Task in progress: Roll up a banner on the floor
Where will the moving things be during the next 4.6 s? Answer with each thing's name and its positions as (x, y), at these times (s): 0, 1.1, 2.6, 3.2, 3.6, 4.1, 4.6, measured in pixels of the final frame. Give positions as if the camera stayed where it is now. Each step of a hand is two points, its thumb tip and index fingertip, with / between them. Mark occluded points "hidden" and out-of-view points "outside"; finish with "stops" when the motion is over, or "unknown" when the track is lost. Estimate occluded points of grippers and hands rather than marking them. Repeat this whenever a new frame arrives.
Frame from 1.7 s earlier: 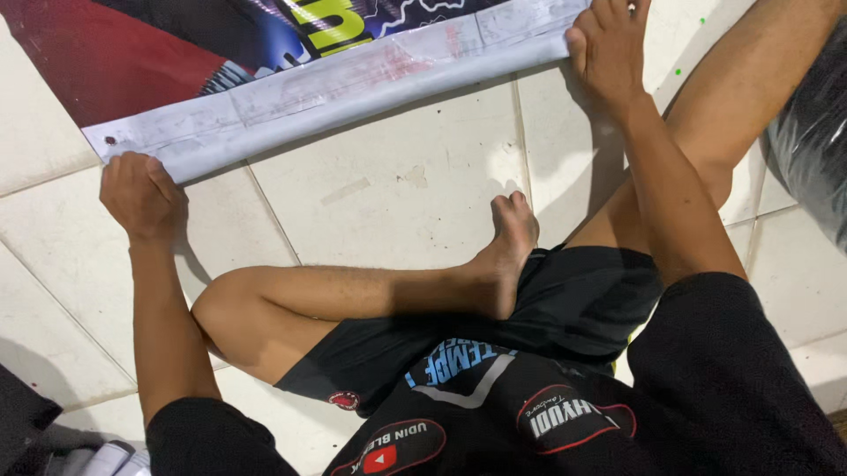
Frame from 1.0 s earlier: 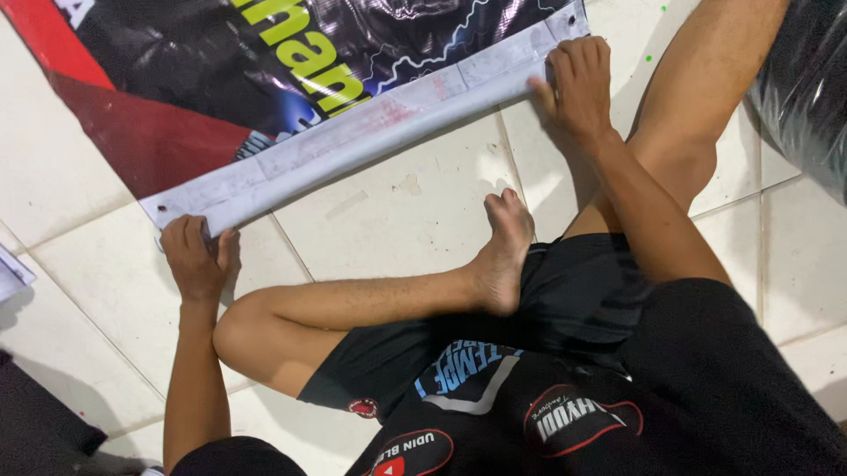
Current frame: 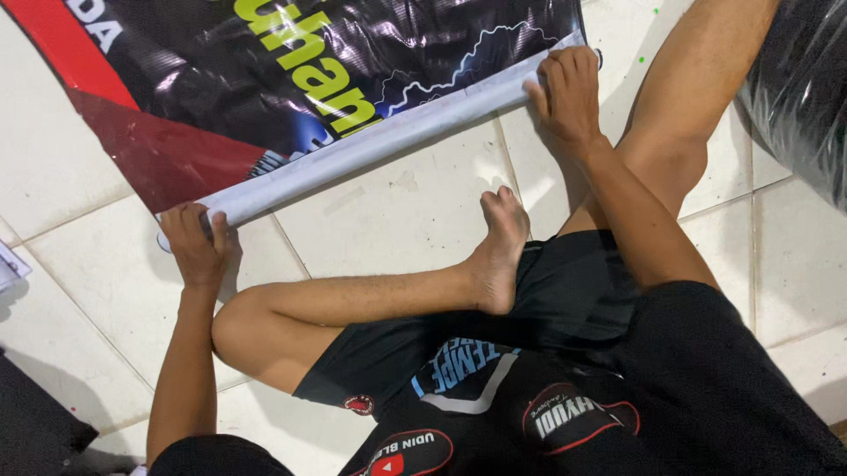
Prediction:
black, red and white printed banner: (324, 90) (308, 81) (305, 23) outside (341, 84) (329, 107) (310, 60)
left hand: (216, 213)/(205, 214) (156, 191)/(164, 207) (226, 209)/(206, 210) (183, 193)/(192, 201) (207, 190)/(215, 207) (186, 182)/(186, 198) (182, 173)/(186, 191)
right hand: (527, 78)/(543, 71) (547, 13)/(555, 36) (514, 53)/(533, 52) (522, 46)/(532, 59) (539, 72)/(557, 64) (523, 46)/(543, 23) (525, 54)/(538, 50)

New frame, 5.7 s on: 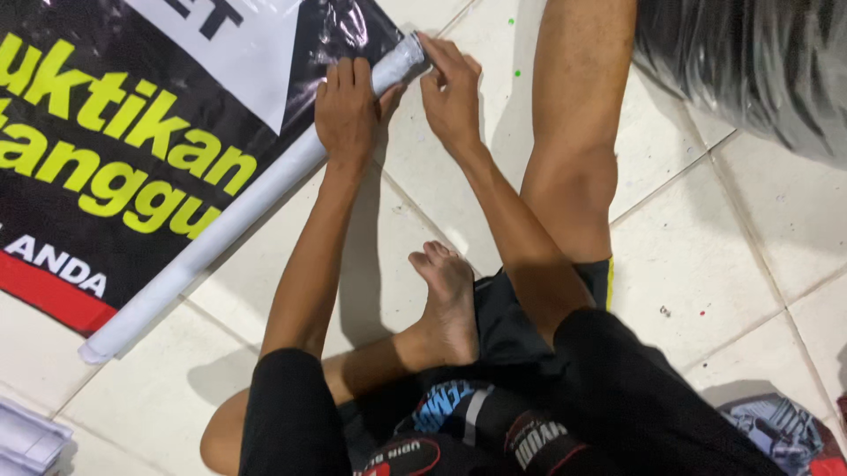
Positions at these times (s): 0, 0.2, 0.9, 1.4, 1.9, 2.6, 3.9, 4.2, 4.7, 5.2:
black, red and white printed banner: (172, 139) (130, 126) (133, 154) (156, 204) (203, 211) (205, 205) (206, 227) (195, 222) (159, 189) (85, 119)
left hand: (408, 81)/(362, 82) (397, 64)/(353, 63) (408, 90)/(367, 94) (217, 244)/(218, 253) (121, 356)/(136, 354) (111, 362)/(133, 358) (112, 350)/(135, 360) (101, 343)/(103, 353) (80, 347)/(107, 352) (87, 317)/(123, 332)
right hand: (430, 73)/(415, 33) (412, 80)/(407, 32) (407, 58)/(398, 42) (383, 49)/(400, 57) (415, 68)/(437, 78) (439, 71)/(457, 87) (422, 93)/(443, 96) (398, 82)/(425, 75) outside (401, 93)/(412, 82)

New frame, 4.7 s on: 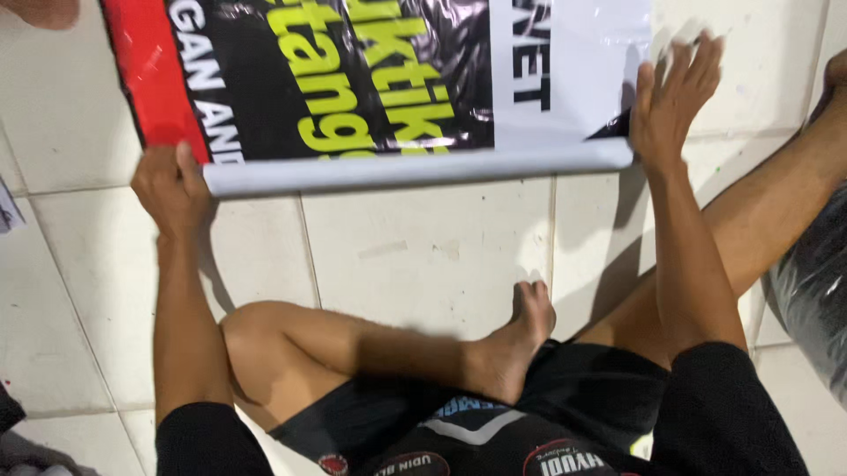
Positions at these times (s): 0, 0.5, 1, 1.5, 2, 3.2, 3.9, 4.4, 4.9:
black, red and white printed banner: (397, 82) outside (383, 36) (382, 16) (374, 6) (399, 37) (416, 38) (355, 70) (353, 94)
left hand: (180, 146)/(184, 169) (188, 126)/(196, 163) (188, 131)/(192, 167) (163, 143)/(175, 184) (124, 94)/(127, 115) (600, 163)/(588, 130) (587, 160)/(574, 142) (603, 137)/(609, 102) (106, 135)/(102, 159)
right hand: (648, 63)/(670, 43) (591, 155)/(598, 154) (596, 143)/(604, 157) (608, 152)/(608, 172) (609, 88)/(638, 53) (609, 168)/(616, 128) (593, 177)/(601, 143) (620, 130)/(617, 116) (610, 132)/(598, 140)

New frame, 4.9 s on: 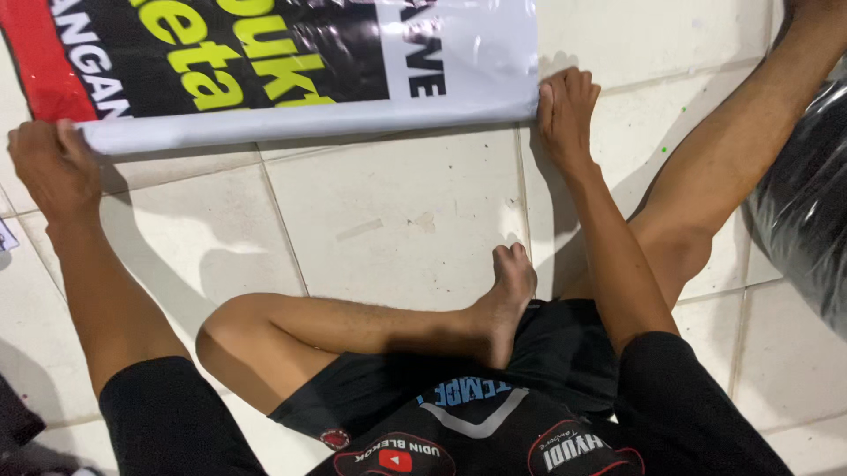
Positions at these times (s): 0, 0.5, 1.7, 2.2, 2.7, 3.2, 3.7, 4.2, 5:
black, red and white printed banner: (291, 63) (290, 42) (286, 78) (294, 71) (297, 78) (315, 68) (315, 69) (306, 81) (306, 92)
left hand: (59, 120)/(59, 145) (107, 134)/(115, 160) (58, 99)/(87, 136) (71, 88)/(80, 92) (70, 87)/(83, 108) (112, 115)/(138, 142) (129, 119)/(142, 149) (119, 142)/(115, 155) (306, 165)/(282, 137)
right hand: (550, 85)/(543, 95) (568, 68)/(572, 79) (534, 80)/(536, 90) (548, 81)/(573, 45) (543, 33)/(573, 10) (526, 128)/(535, 124) (535, 123)/(537, 137) (521, 131)/(523, 140) unknown

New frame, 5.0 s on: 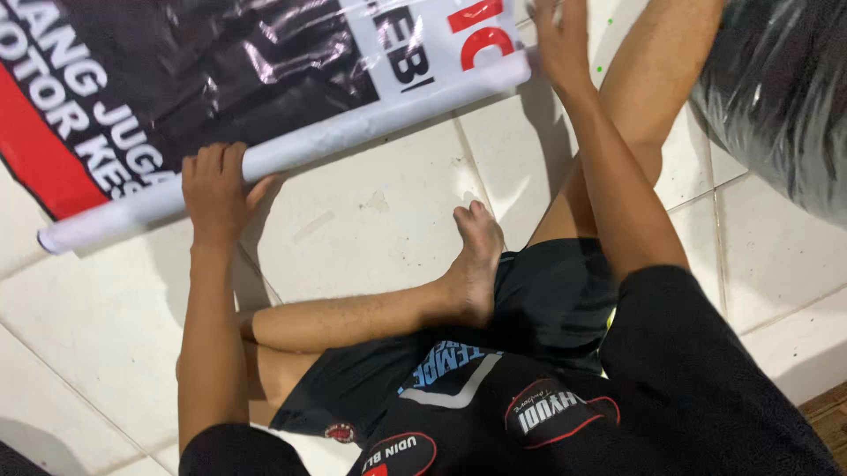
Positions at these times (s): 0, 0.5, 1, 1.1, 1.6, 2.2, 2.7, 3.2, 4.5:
black, red and white printed banner: (251, 93) (258, 21) outside outside (301, 26) (290, 87) (284, 86) (281, 93) (324, 119)
left hand: (278, 173)/(241, 150) (408, 107)/(365, 81) (524, 53)/(495, 11) (544, 54)/(511, 22) (550, 74)/(519, 47) (124, 157)/(133, 182) (117, 160)/(112, 160) unknown

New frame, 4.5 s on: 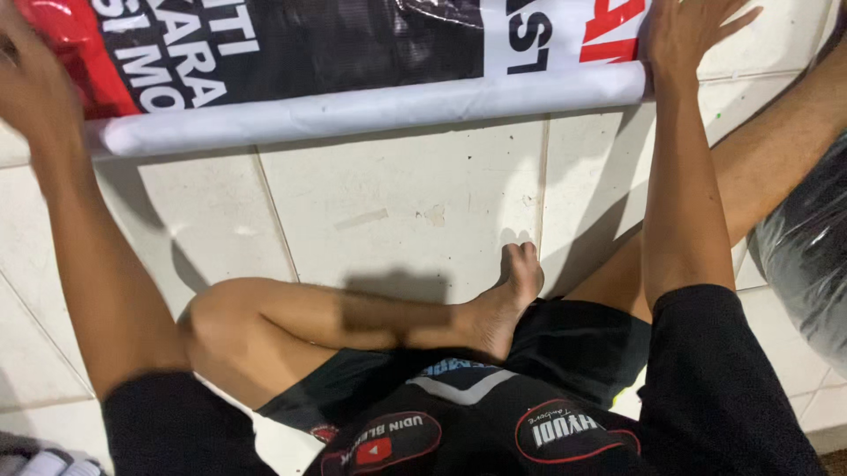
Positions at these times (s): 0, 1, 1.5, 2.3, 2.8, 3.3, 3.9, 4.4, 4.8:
black, red and white printed banner: (351, 66) (356, 44) (361, 66) (348, 55) (359, 52) (354, 18) (358, 23) (322, 13) outside
left hand: (22, 25)/(55, 54) (91, 110)/(115, 150) (110, 106)/(121, 134) (31, 35)/(80, 94) (61, 13)/(83, 71) outside/(74, 33) (160, 60)/(152, 89) (128, 26)/(140, 62) outside

